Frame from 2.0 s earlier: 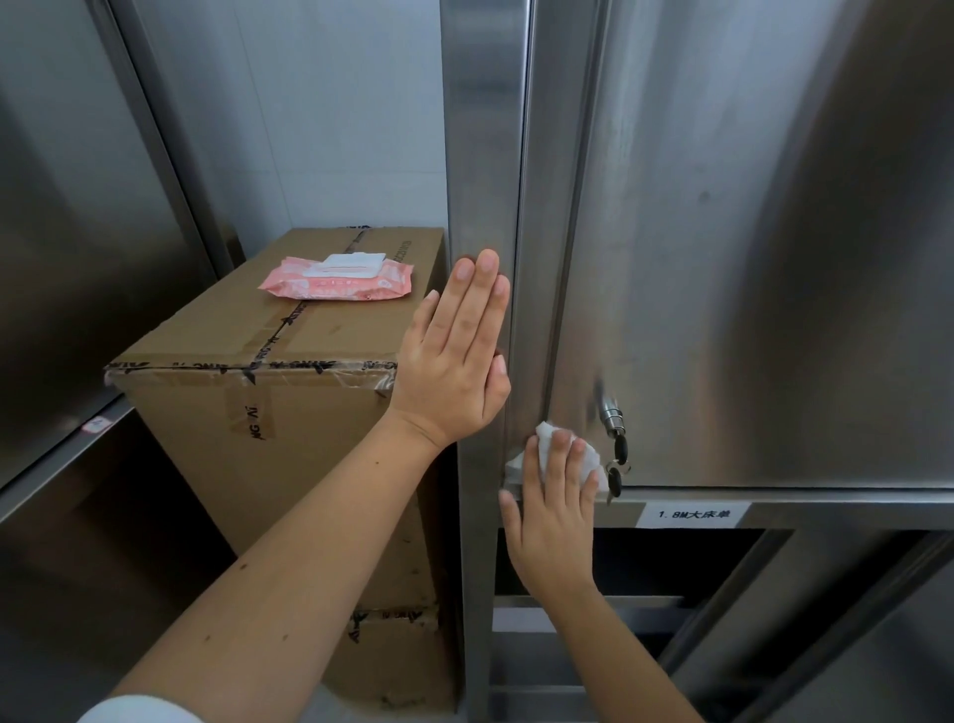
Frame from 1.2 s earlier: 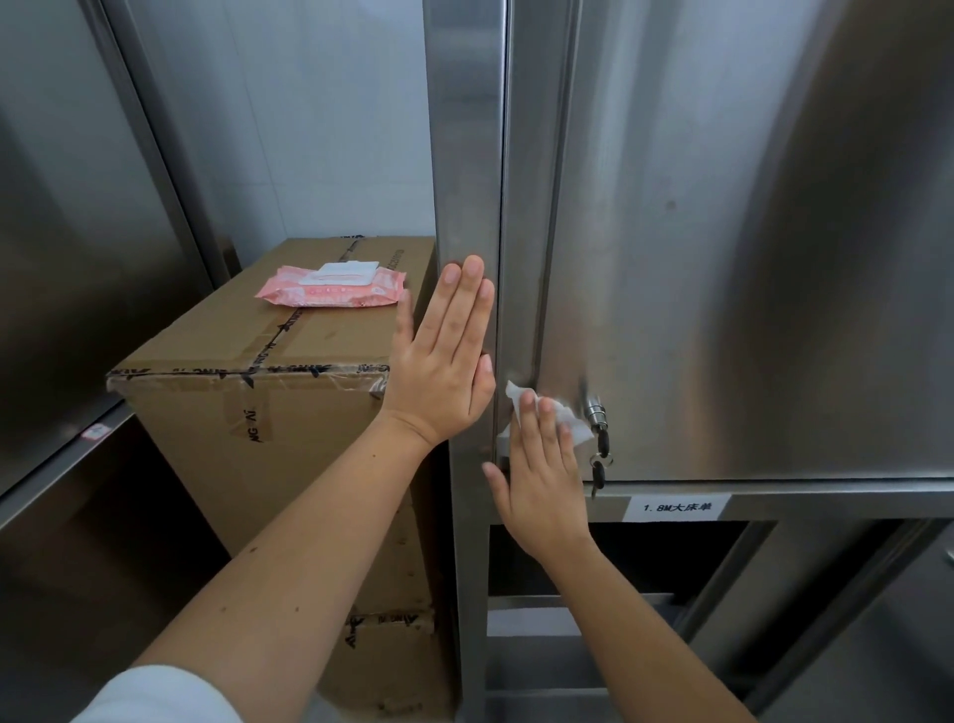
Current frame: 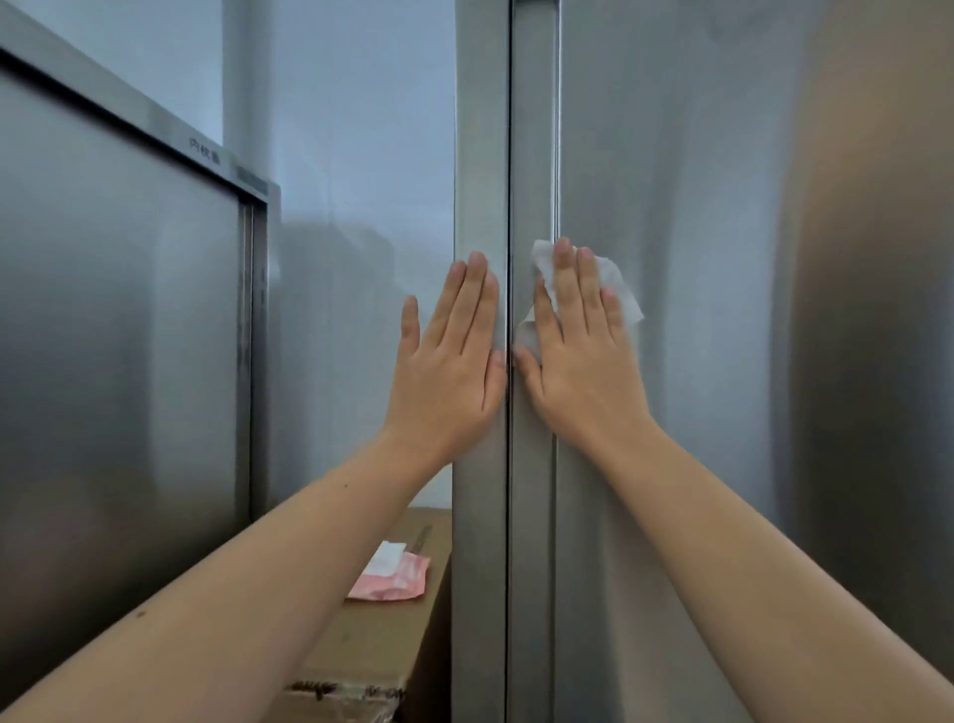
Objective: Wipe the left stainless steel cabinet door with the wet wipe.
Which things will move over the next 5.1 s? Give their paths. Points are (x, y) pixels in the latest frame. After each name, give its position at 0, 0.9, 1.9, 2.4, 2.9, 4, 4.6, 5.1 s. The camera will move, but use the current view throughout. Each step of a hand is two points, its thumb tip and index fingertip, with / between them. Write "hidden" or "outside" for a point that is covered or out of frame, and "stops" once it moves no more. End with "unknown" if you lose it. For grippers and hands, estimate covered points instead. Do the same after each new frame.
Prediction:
white wet wipe: (581, 291) (592, 19) (570, 24) (545, 22) (537, 35) (532, 14) (514, 85) (510, 176)
left hand: (492, 342)/(483, 269) (510, 224)/(489, 131) (507, 228)/(488, 152) (506, 225)/(489, 147) (508, 226)/(489, 150) (478, 278)/(475, 209) (476, 330)/(466, 254) (476, 374)/(464, 299)
right hand: (521, 333)/(546, 259) (534, 77)/outside (475, 77)/outside (481, 78)/outside (467, 88)/outside (458, 82)/outside (460, 173)/(493, 60) (471, 244)/(498, 143)

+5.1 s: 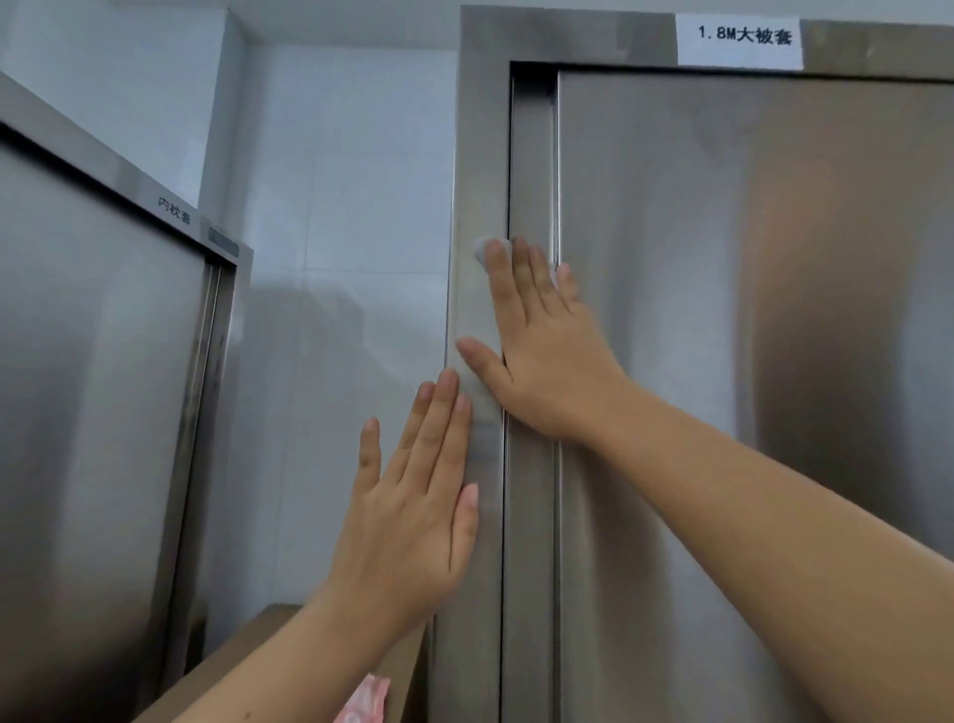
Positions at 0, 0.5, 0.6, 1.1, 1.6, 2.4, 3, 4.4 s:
white wet wipe: (510, 259) (507, 389) (502, 380) (529, 554) (530, 500) (514, 542) (508, 621) outside
left hand: (465, 476)/(454, 387) (456, 533)/(445, 444) (454, 551)/(442, 460) (450, 590)/(440, 496) (439, 611)/(441, 518) (442, 608)/(441, 517) (436, 621)/(437, 530) outside
right hand: (464, 327)/(498, 226) (460, 465)/(490, 377) (464, 452)/(497, 360) (462, 624)/(518, 524) (458, 568)/(514, 471) (463, 592)/(495, 501) (460, 684)/(487, 581) outside

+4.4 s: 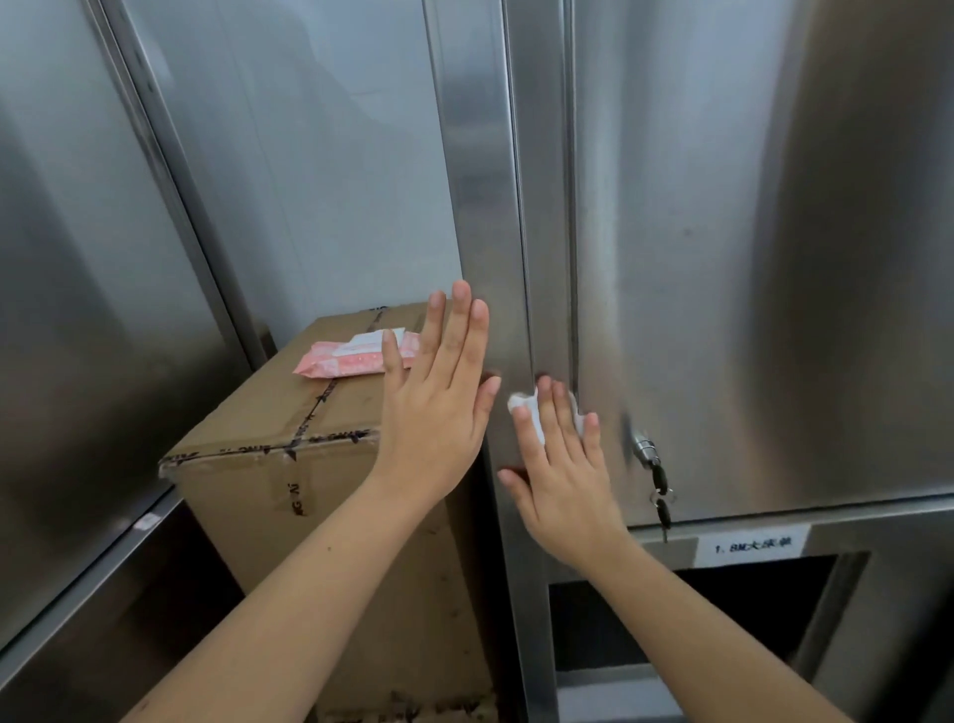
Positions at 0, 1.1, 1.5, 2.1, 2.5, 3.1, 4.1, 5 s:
white wet wipe: (546, 414) (551, 512) (541, 435) (545, 425) (553, 508) (540, 393) outside outside
left hand: (489, 368)/(465, 298) (481, 428)/(476, 360) (486, 438)/(475, 369) (486, 440)/(478, 369) (489, 427)/(480, 354) (463, 303)/(466, 215) outside outside
right hand: (502, 454)/(521, 384) (516, 537)/(526, 479) (501, 468)/(522, 402) (501, 458)/(524, 392) (508, 544)/(529, 477) (495, 433)/(520, 358) outside outside

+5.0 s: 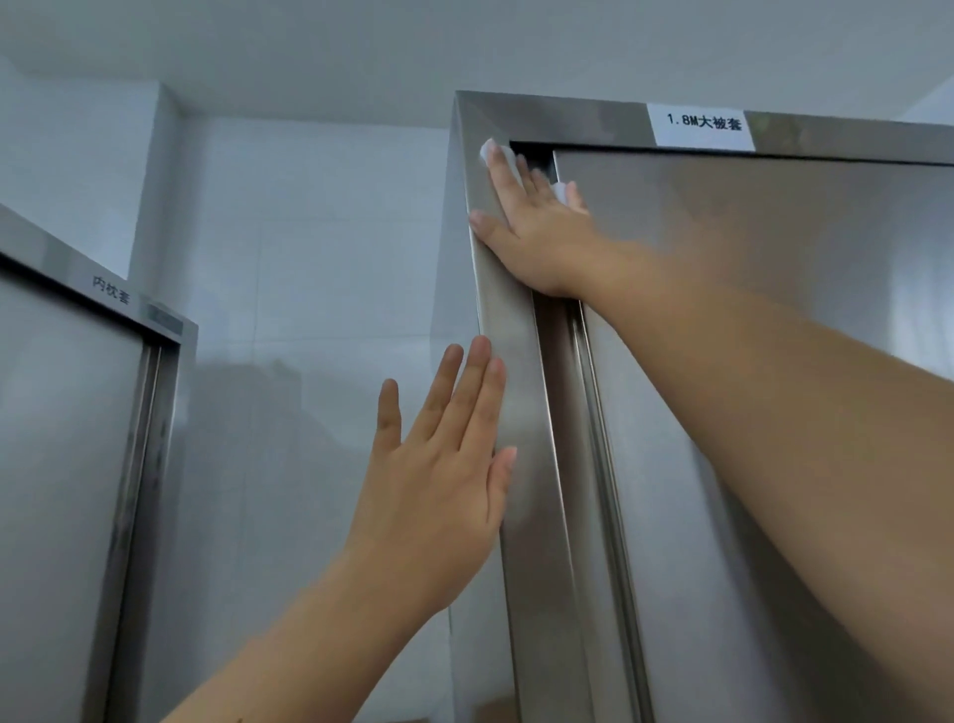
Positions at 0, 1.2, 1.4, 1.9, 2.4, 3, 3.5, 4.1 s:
white wet wipe: (522, 174) (580, 553) (595, 670) outside outside outside outside outside
left hand: (500, 443)/(483, 369) outside/(503, 598) outside/(513, 668) outside outside outside outside outside
right hand: (476, 211)/(491, 145) (532, 638)/(557, 523) outside/(559, 629) outside outside outside outside outside

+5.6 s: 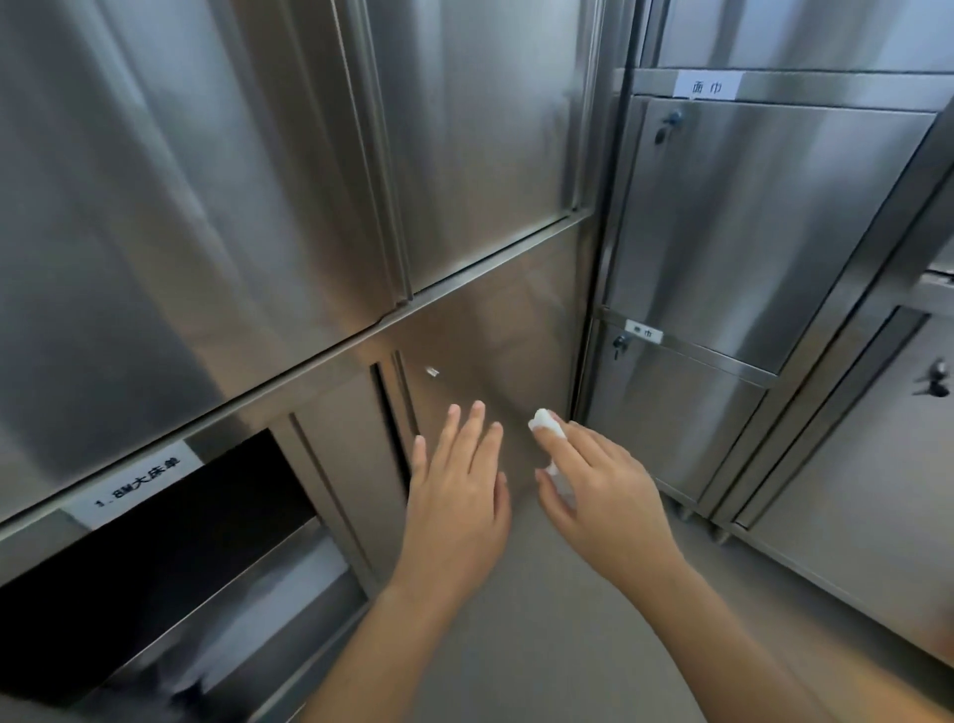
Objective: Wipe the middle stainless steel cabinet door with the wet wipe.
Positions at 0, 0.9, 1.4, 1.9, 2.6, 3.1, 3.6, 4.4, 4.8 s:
white wet wipe: (552, 444) (541, 265) (504, 129) outside outside outside outside outside outside
left hand: (491, 479)/(490, 428) (503, 275)/(498, 261) (473, 156)/(461, 131) (387, 50)/outside outside outside outside outside outside
right hand: (545, 473)/(541, 430) (538, 288)/(538, 256) (503, 149)/(494, 122) (426, 27)/outside outside outside outside outside outside

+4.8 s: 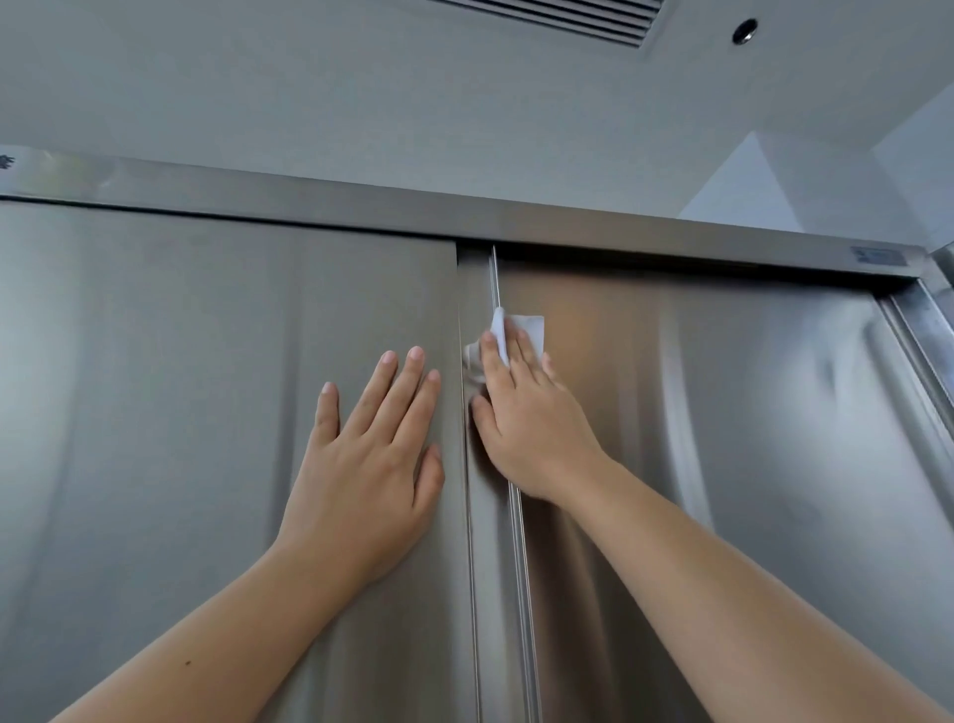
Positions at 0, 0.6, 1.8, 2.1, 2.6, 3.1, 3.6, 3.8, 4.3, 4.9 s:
white wet wipe: (504, 344) (502, 331) (512, 465) (519, 502) (527, 571) (539, 703) outside outside outside outside
left hand: (430, 441)/(423, 380) (429, 443)/(421, 381) (443, 522)/(423, 443) (438, 604)/(425, 509) (431, 637)/(427, 533) outside/(433, 663) outside outside outside outside
right hand: (475, 387)/(489, 321) (474, 367)/(487, 309) (479, 528)/(500, 450) (482, 572)/(508, 486) (498, 646)/(516, 548) outside/(526, 666) outside outside outside outside

